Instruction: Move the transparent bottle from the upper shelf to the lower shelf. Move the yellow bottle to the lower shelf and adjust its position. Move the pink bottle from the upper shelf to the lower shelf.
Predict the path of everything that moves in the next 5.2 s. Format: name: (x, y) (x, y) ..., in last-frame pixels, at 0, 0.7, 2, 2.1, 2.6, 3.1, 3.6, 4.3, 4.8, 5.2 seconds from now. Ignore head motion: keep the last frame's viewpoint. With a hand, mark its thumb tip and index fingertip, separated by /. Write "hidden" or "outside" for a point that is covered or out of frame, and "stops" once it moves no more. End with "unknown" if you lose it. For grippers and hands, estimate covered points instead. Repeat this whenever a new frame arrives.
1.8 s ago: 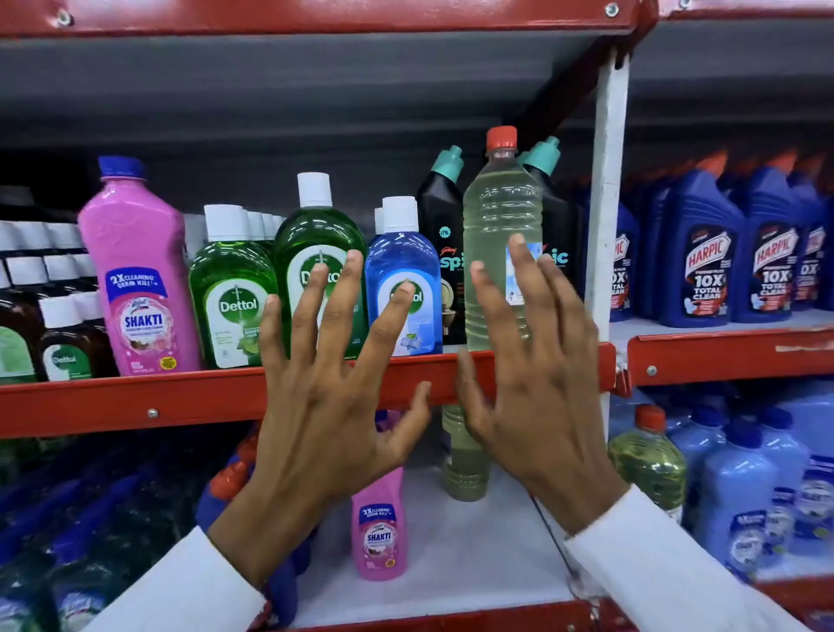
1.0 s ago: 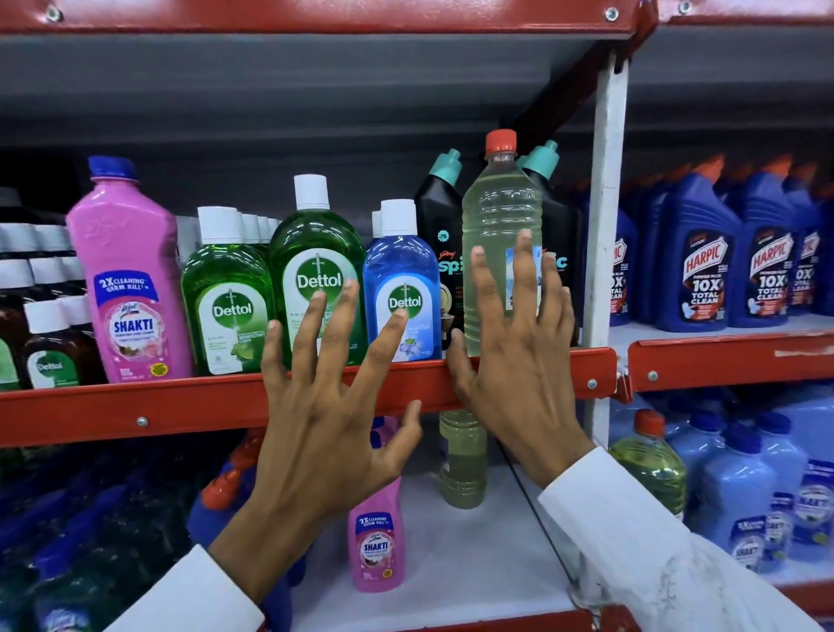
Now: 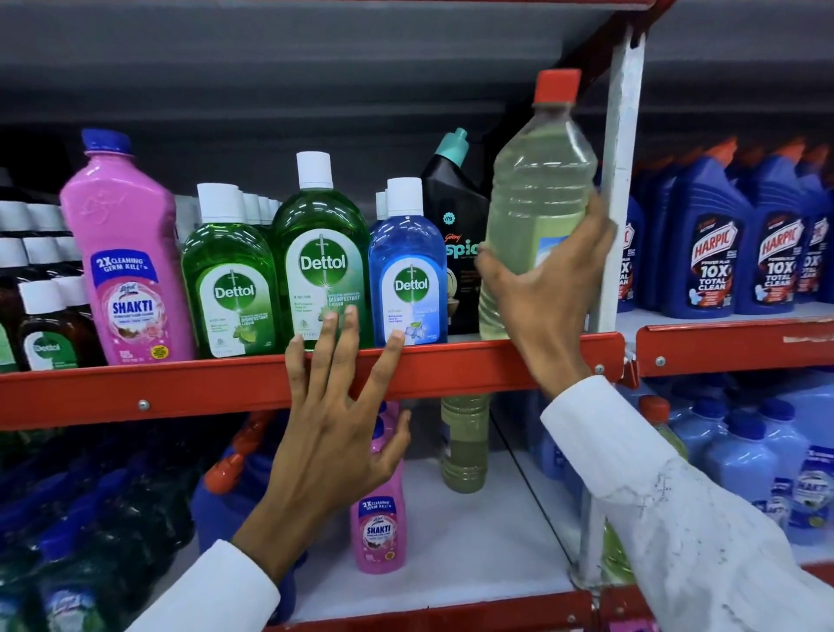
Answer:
transparent pale bottle with red cap: (537, 215) (547, 485) (467, 442) stops
yellow bottle with red cap and white label: (665, 440) (665, 440) (665, 440) (665, 440) (682, 488) (749, 491) (509, 492) (488, 492) stops
left hand: (401, 407)/(387, 330) (401, 403)/(384, 329) (500, 429)/(481, 348) (516, 422)/(502, 344) (517, 404)/(501, 333) (489, 412)/(473, 355) (360, 417)/(343, 351) (330, 421)/(316, 370) (221, 427)/(194, 371) (173, 434)/(148, 379)
right hand: (482, 246)/(584, 193) (482, 537)/(554, 440) (560, 518)/(573, 487) (610, 523)/(628, 491) (608, 513)/(658, 491) (634, 502)/(709, 461) (466, 527)/(514, 474) (445, 478)/(532, 420) (242, 355)/(275, 268) (82, 264)/(115, 161)

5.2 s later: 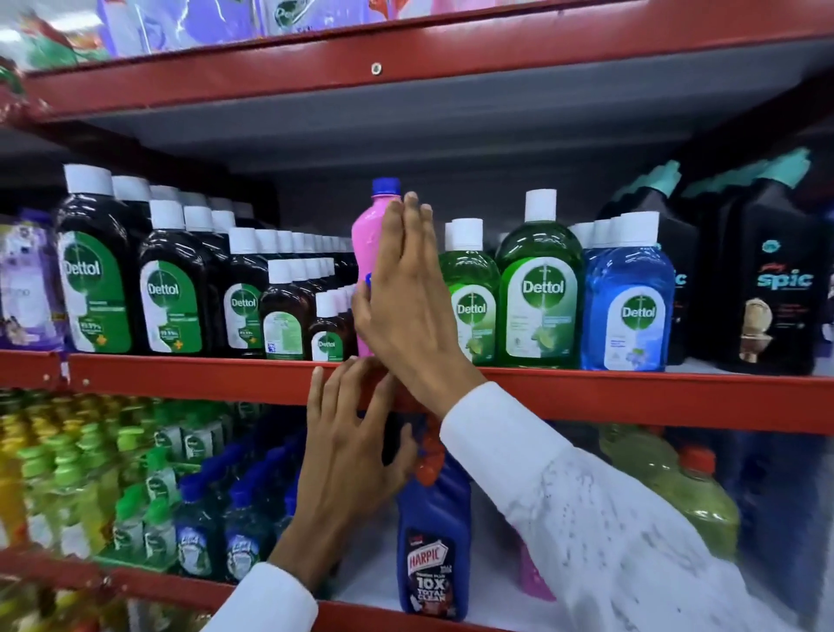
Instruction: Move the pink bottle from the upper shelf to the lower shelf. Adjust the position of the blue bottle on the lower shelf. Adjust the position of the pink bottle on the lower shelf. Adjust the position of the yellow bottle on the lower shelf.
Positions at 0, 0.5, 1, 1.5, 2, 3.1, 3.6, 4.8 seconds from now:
pink Shakti bottle with blue cap: (373, 261) (361, 250) (486, 352) (571, 520) (556, 542) stops
left hand: (404, 426)/(390, 377) (407, 434)/(399, 374) (433, 437)/(400, 365) (429, 419)/(401, 358) (423, 422)/(399, 361) (417, 603)/(409, 555) (437, 601)/(423, 578) (619, 630)/(605, 631)
right hand: (366, 281)/(403, 203) (344, 235)/(383, 145) (435, 338)/(543, 190) (534, 499)/(609, 429) (527, 522)/(587, 463) (451, 600)/(461, 562) outside/(535, 618) outside

